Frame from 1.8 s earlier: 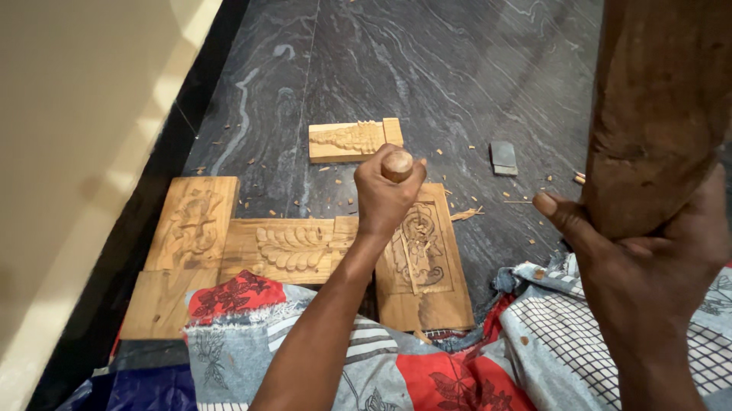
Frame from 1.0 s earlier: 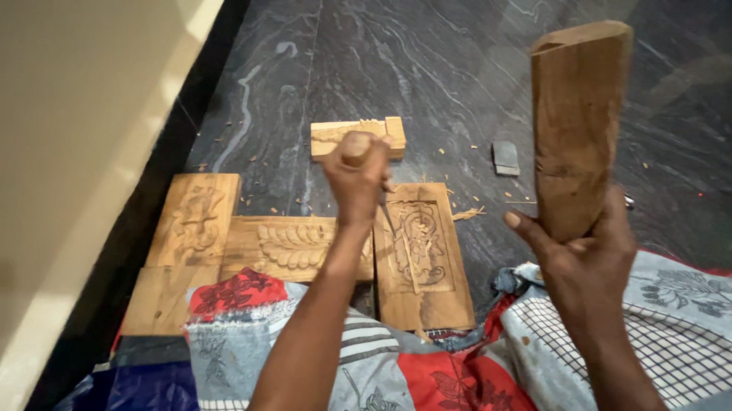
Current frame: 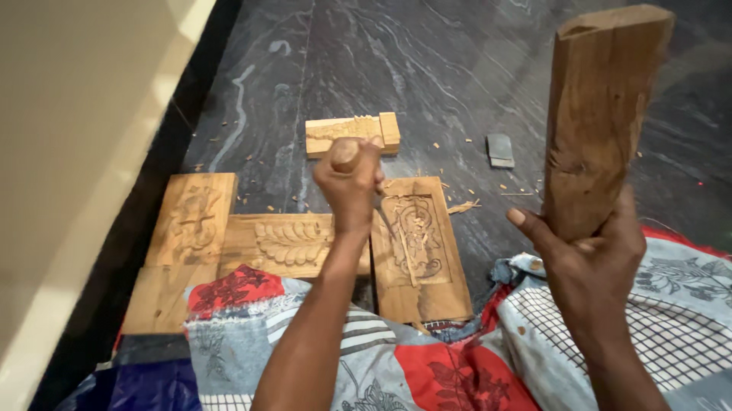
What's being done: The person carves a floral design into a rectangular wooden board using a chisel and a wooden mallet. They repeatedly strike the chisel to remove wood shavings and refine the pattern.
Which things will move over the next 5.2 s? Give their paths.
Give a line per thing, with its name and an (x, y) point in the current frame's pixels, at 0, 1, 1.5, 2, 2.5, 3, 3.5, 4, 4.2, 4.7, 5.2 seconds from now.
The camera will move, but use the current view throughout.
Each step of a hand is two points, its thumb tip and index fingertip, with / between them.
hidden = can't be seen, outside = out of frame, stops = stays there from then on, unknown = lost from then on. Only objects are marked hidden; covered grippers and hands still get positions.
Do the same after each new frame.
wooden-handled chisel: (360, 177) (346, 190) (387, 187) (347, 196) (389, 196) (344, 204) (381, 216) (344, 199) (339, 165) (350, 182) (349, 195)
wooden block mallet: (597, 135) (575, 157) (682, 150) (597, 176) (702, 165) (589, 188) (628, 184) (553, 192) (546, 214) (501, 223) (507, 237)
left hand: (372, 144)/(370, 153) (354, 146)/(351, 155) (413, 173)/(403, 183) (351, 149)/(356, 168) (417, 180)/(407, 190) (355, 156)/(359, 179) (412, 198)/(401, 206) (328, 143)/(338, 166) (351, 117)/(346, 131) (353, 140)/(353, 147) (356, 149)/(352, 156)
right hand: (519, 213)/(572, 177) (506, 225)/(554, 191) (542, 214)/(622, 173) (511, 237)/(560, 193) (560, 223)/(639, 183) (510, 244)/(560, 205) (525, 247)/(588, 205) (498, 254)/(527, 227) (492, 258)/(500, 250) (463, 268)/(465, 263) (464, 268)/(463, 262)

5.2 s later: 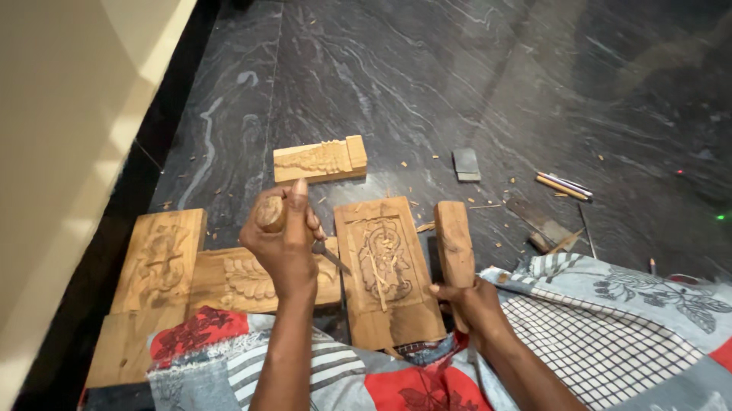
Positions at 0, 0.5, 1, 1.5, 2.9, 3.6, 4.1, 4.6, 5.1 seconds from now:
wooden-handled chisel: (297, 232) (266, 241) (251, 240) (246, 244) (248, 239) (247, 238) (249, 236) (252, 231) (244, 244)
wooden block mallet: (456, 260) (492, 264) (474, 263) stops
rectangular board with framed floral carving: (387, 272) (387, 272) (383, 271) (436, 239) (388, 252) (405, 237) (403, 216) (402, 203) (402, 218)
left hand: (300, 185)/(298, 192) (256, 187)/(257, 196) (233, 190)/(238, 203) (227, 192)/(234, 206) (239, 192)/(240, 205) (233, 190)/(235, 201) (239, 191)/(239, 199) (250, 185)/(250, 194) (233, 192)/(234, 206)
right hand: (433, 287)/(434, 280) (481, 265)/(500, 266) (337, 330)/(406, 266) (479, 248)/(446, 233) (402, 242)/(380, 209) (423, 230)/(391, 182) (430, 256)/(389, 182) (367, 232)/(405, 171) (375, 243)/(412, 194)

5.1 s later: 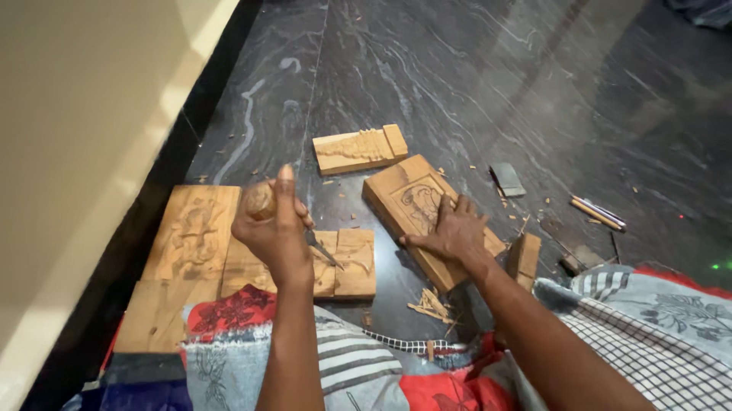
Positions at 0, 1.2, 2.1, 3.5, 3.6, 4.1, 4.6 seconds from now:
wooden-handled chisel: (291, 226) (288, 224) (291, 223) (292, 227) (299, 221) (428, 193) (384, 212)
wooden block mallet: (520, 274) (520, 274) (520, 274) (520, 274) (520, 274) (522, 290) (539, 280)
rectangular board with framed floral carving: (432, 220) (432, 200) (401, 234) (408, 267) stops
left hand: (288, 171)/(285, 186) (280, 170)/(280, 185) (286, 170)/(285, 182) (303, 174)/(290, 183) (318, 178)/(295, 174) (479, 191)/(456, 156) (425, 205)/(409, 192)
right hand: (404, 242)/(445, 197) (435, 234)/(456, 162) (408, 226)/(408, 230) (382, 290)/(427, 253) (418, 286)/(438, 254) (501, 280)/(528, 266) (540, 264)/(528, 265)

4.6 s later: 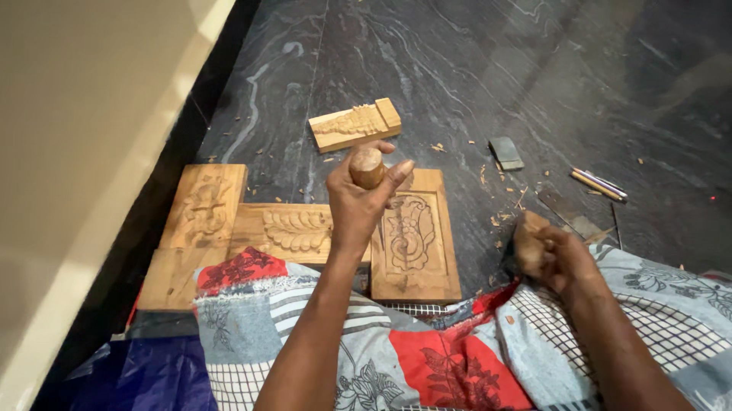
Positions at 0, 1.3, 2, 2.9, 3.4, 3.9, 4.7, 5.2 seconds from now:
wooden-handled chisel: (371, 175) (455, 237) (457, 248) (456, 236) (458, 241) (458, 233) (454, 235) (457, 225)
wooden block mallet: (531, 245) (658, 261) (579, 239) (655, 262) (591, 224) (600, 222) (548, 223) (609, 208)
left hand: (407, 167)/(393, 156) (497, 224)/(476, 222) (499, 235)/(485, 234) (496, 219)/(479, 222) (500, 223)/(487, 227) (496, 219)/(484, 219) (491, 222)/(484, 226) (507, 206)/(488, 216)
right hand: (536, 234)/(526, 236) (608, 264)/(615, 277) (533, 281)/(563, 258) (567, 271)/(573, 269) (537, 269)/(572, 254) (543, 269)/(576, 255) (543, 272)/(565, 254) (546, 258)/(576, 248)

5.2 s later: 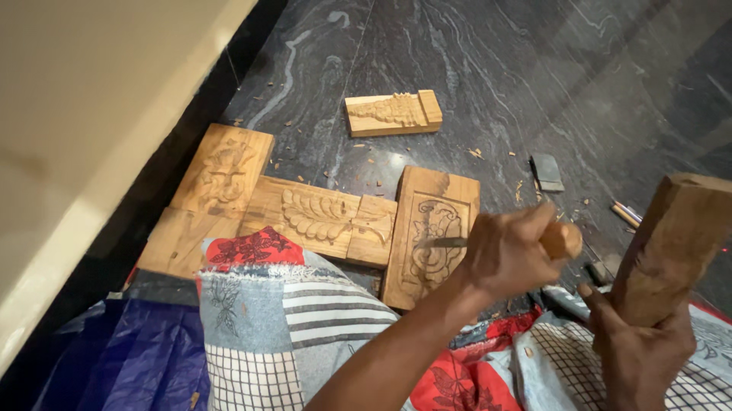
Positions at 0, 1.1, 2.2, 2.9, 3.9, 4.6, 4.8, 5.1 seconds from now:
wooden-handled chisel: (503, 242) (493, 241) (488, 223) stops
wooden block mallet: (669, 253) (612, 246) (673, 247) hidden (671, 236) (718, 302) (714, 295) (700, 270)
left hand: (566, 233)/(541, 239) (542, 233)/(528, 227) (539, 215)/(523, 206) (543, 217)/(527, 212) (544, 222)/(524, 216) (543, 221)/(523, 222) (538, 221)/(522, 215) (535, 220)/(523, 216)
right hand: (589, 294)/(625, 290) (577, 292)/(619, 272) (592, 287)/(633, 284) (663, 275)/(667, 291) (596, 278)/(633, 271) (676, 273)/(679, 293) (616, 275)/(643, 271) (619, 261)/(641, 275)

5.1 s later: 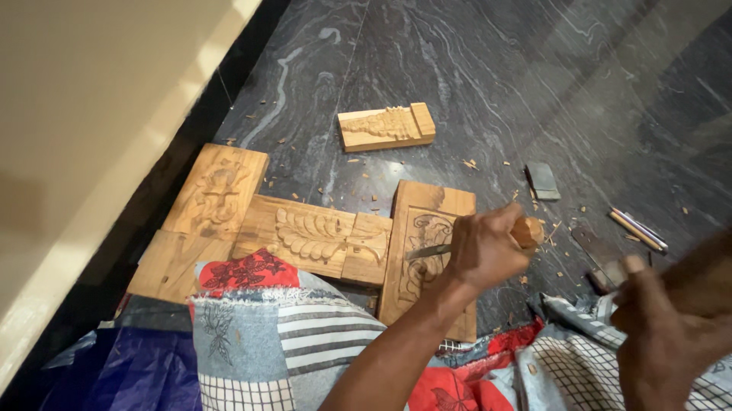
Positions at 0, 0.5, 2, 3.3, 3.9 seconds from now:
wooden-handled chisel: (483, 242) (495, 247) (480, 239) (483, 224) (490, 227)
wooden block mallet: (695, 283) (680, 253) (670, 234) (688, 271) (642, 227)
left hand: (527, 235)/(515, 231) (548, 237)/(528, 240) (526, 232)/(515, 225) (525, 216)/(513, 208) (534, 219)/(520, 218)
right hand: (614, 275)/(637, 289) (599, 285)/(646, 298) (591, 280)/(625, 281) (607, 271)/(627, 253) (568, 274)/(604, 265)

